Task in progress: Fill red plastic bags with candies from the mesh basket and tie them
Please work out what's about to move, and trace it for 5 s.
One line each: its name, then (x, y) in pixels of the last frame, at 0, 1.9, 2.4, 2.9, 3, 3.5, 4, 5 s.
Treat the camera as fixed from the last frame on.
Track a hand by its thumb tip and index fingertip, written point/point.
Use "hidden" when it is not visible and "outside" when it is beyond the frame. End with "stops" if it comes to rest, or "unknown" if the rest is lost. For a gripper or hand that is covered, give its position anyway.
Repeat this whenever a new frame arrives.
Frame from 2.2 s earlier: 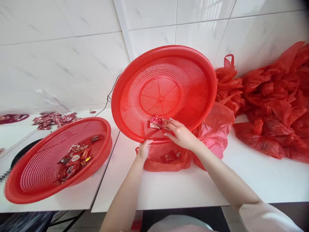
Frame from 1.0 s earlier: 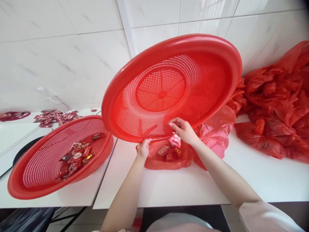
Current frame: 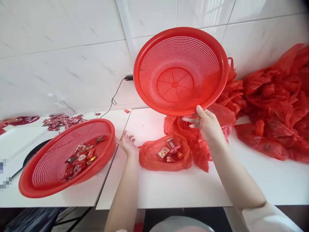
red mesh basket: (180, 72) (63, 167) stops
red plastic bag: (166, 155) (166, 155) (166, 159) (168, 158) (170, 156) (167, 154) (169, 151) (169, 148)
left hand: (127, 135)/(115, 133) (143, 133)/(143, 136) (143, 156)/(141, 153) (123, 126)/(126, 130) (126, 118)/(131, 114) (172, 121)/(173, 123) (170, 120)/(176, 123) (164, 128)/(168, 134)
right hand: (196, 106)/(191, 109) (130, 165)/(127, 165) (187, 154)/(183, 147) (202, 108)/(204, 110) (202, 104)/(204, 106) (174, 127)/(164, 121) (183, 122)/(186, 122) (169, 124)/(163, 124)

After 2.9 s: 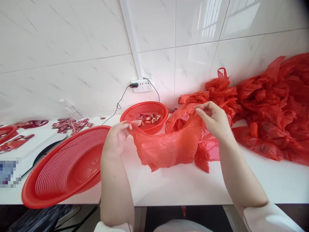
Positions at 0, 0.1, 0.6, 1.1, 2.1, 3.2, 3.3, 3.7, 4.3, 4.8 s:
red plastic bag: (167, 147) (168, 144) (166, 146) (168, 146) (168, 142) (172, 140) (172, 144) (163, 159) (236, 141) (304, 124)
left hand: (129, 126)/(132, 129) (132, 119)/(137, 115) (171, 122)/(173, 124) (169, 121)/(175, 125) (164, 128)/(168, 133) (157, 134)/(155, 138) (157, 134)/(155, 132) (154, 133)/(154, 130) (154, 134)/(152, 129) (160, 135)/(159, 132)
right hand: (196, 111)/(198, 113) (196, 107)/(198, 109) (173, 126)/(164, 122) (180, 123)/(184, 123) (168, 124)/(164, 125) (185, 118)/(185, 119) (174, 131)/(176, 124) (173, 159)/(171, 165) unknown

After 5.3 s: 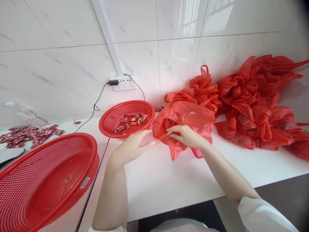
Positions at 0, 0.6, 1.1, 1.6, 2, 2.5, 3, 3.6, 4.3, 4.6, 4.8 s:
red mesh basket: (127, 119) (127, 119) (127, 119) (127, 119) (127, 119) (127, 119) (127, 119) (127, 119) (124, 121) (130, 113) (138, 109)
red plastic bag: (170, 131) (154, 126) (140, 120) (155, 128) (168, 142) (161, 144) (165, 160) (160, 162) stops
left hand: (156, 144)/(154, 130) (149, 128)/(149, 120) (118, 114)/(122, 108) (163, 138)/(170, 133) (153, 153)/(157, 152) (156, 155)/(158, 159) (151, 169)/(146, 165) (148, 174)/(157, 153) (134, 139)/(136, 136) (137, 141)/(140, 138) (141, 143)/(145, 139)
right hand: (173, 135)/(168, 137) (170, 118)/(170, 121) (176, 133)/(169, 109) (171, 126)/(186, 132) (181, 132)/(190, 135) (169, 156)/(167, 161) (172, 152)/(170, 147) (171, 165)/(160, 143) (145, 164)/(141, 163) (152, 145)/(147, 146) (154, 136)/(151, 134)

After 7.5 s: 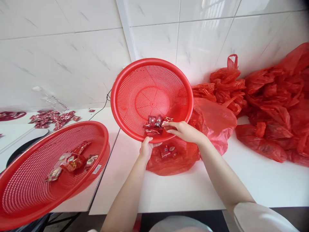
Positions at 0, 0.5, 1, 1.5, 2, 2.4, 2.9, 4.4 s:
red mesh basket: (152, 101) (152, 101) (153, 103) (155, 101) (158, 101) (156, 102) (152, 101) (160, 102)
white and red candy packet: (168, 121) (167, 123) (170, 127) (168, 155) stops
red and gold candy packet: hidden hidden hidden hidden (161, 134) (171, 127) (171, 143) (170, 170)
right hand: (168, 131)/(161, 127) (168, 127)/(165, 126) (169, 128)/(167, 127) (169, 129)/(170, 132) (159, 145)/(155, 136) (169, 124)/(168, 125) (166, 135)/(172, 139) (168, 124)/(171, 128)

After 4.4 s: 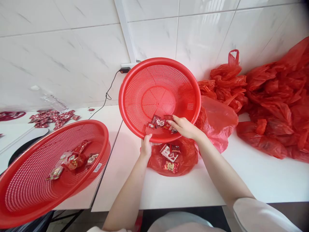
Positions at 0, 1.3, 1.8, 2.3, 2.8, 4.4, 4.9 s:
red mesh basket: (52, 168) (52, 168) (52, 168) (52, 168) (52, 168) (47, 172) (97, 140)
red mesh basket: (160, 100) (163, 100) (158, 100) (164, 99) (170, 97) (178, 53) (125, 87)
dark wrapped candy: hidden (163, 134) (168, 129) (170, 145) hidden hidden hidden
dark red candy packet: (158, 121) (158, 121) (158, 121) (158, 121) (159, 132) hidden hidden
right hand: (168, 122)/(171, 126) (160, 145)/(156, 132) (169, 133)/(164, 133) (166, 134)/(161, 131) (157, 141)/(154, 130) (194, 106)/(183, 106) (175, 129)/(164, 126)

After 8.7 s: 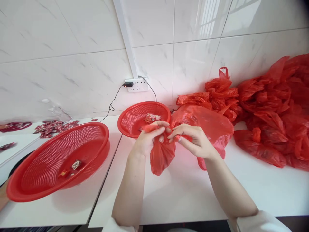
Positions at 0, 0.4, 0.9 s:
red plastic bag: (162, 153) (166, 149) (169, 151)
left hand: (164, 129)/(167, 126) (159, 136)/(166, 139) (161, 135)/(164, 137)
right hand: (179, 139)/(171, 140) (173, 126)/(165, 124) (176, 131)/(175, 138)

